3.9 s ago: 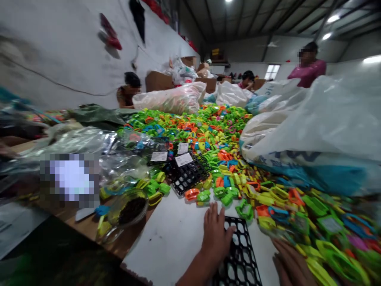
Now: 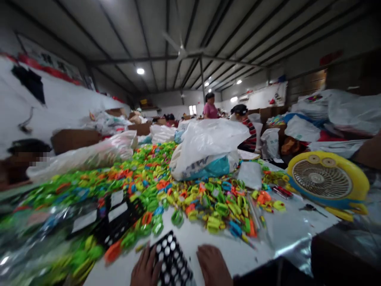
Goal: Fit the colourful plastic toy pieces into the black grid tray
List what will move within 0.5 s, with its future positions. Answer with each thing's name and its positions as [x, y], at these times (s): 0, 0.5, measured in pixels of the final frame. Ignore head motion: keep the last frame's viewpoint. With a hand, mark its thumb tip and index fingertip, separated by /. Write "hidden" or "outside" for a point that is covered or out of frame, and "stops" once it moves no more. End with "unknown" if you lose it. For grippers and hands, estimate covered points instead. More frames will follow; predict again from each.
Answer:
right hand: [200, 256]/[194, 250] [202, 222]/[197, 219]

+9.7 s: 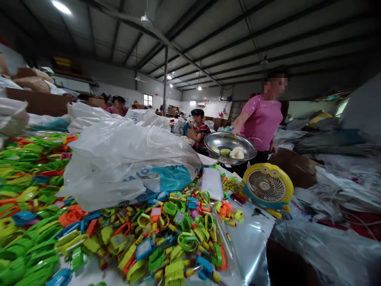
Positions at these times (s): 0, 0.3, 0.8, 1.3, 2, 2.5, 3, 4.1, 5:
orange plastic toy piece: [156, 214] [156, 214] [156, 214] [156, 214] [154, 239] outside outside outside outside

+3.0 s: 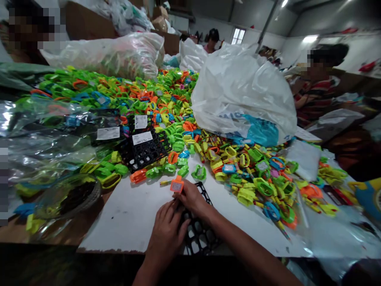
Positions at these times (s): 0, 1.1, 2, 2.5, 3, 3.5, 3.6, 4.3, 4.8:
yellow plastic toy piece: hidden [197, 176] [189, 184] stops
yellow plastic toy piece: hidden hidden hidden hidden hidden [208, 172] [205, 173] [196, 179] [196, 179]
blue plastic toy piece: [229, 168] [229, 168] [229, 168] [229, 168] [229, 168] [229, 168] [229, 168] [229, 168] [209, 167]
left hand: [185, 220]/[186, 206] [180, 196]/[183, 193] stops
right hand: [175, 194]/[173, 190] [186, 188]/[190, 184] [196, 184]/[193, 181] [235, 161]/[238, 163] [228, 161]/[231, 158] [198, 184]/[199, 186] [194, 187]/[195, 186] [239, 178]/[236, 176] [220, 177]/[217, 177]

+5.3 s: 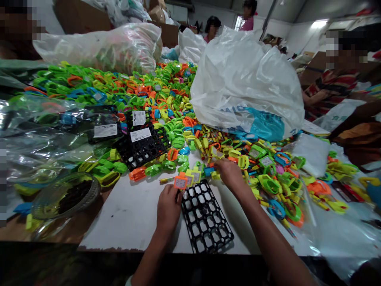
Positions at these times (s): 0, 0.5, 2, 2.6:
right hand: [219, 166]/[214, 166] [216, 167]/[213, 165] [244, 171]/[246, 175] [228, 165]/[227, 166]

